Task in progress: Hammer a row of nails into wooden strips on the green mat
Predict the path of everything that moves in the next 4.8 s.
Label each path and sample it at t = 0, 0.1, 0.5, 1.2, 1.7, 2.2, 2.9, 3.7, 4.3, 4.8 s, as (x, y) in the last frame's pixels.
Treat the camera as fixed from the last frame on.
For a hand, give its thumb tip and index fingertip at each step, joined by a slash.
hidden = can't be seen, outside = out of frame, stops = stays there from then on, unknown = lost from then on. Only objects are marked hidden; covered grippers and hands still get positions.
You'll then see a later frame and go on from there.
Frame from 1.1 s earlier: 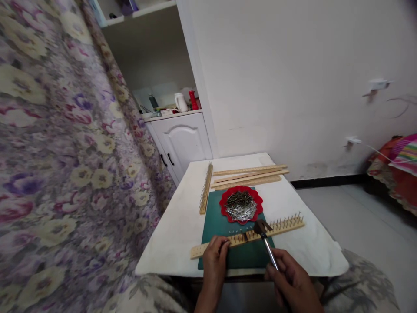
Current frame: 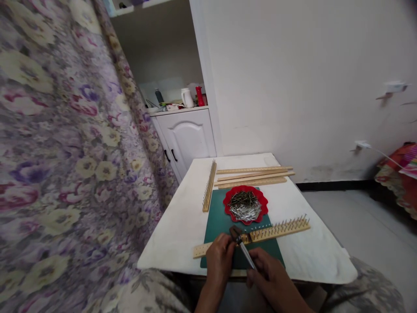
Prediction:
claw hammer: (247, 254) (246, 255) (245, 255) (278, 249) (280, 247) (276, 248) (276, 236) (274, 245) (271, 251) (270, 251)
metal nail: hidden hidden hidden hidden hidden hidden (250, 226) (260, 262) (226, 239) (228, 238)
left hand: (230, 243)/(233, 249) (229, 243)/(233, 249) (229, 243)/(234, 248) (232, 213)/(237, 215) (237, 210)/(238, 213) (234, 210)/(236, 215) (248, 229)/(254, 233) (261, 265)/(260, 266) (225, 237)/(229, 243) (226, 239)/(229, 242)
right hand: (248, 272)/(245, 266) (248, 272)/(245, 267) (249, 274)/(245, 269) (278, 263)/(274, 259) (283, 261)/(276, 259) (278, 263)/(274, 262) (271, 246)/(271, 237) (268, 256)/(268, 248) (267, 261)/(266, 255) (266, 262)/(265, 255)

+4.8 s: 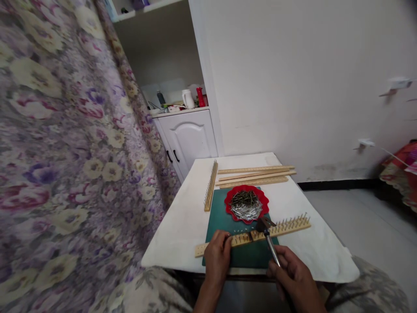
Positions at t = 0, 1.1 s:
claw hammer: (272, 249) (243, 251)
right hand: (268, 259)/(268, 253) (244, 265)/(238, 257)

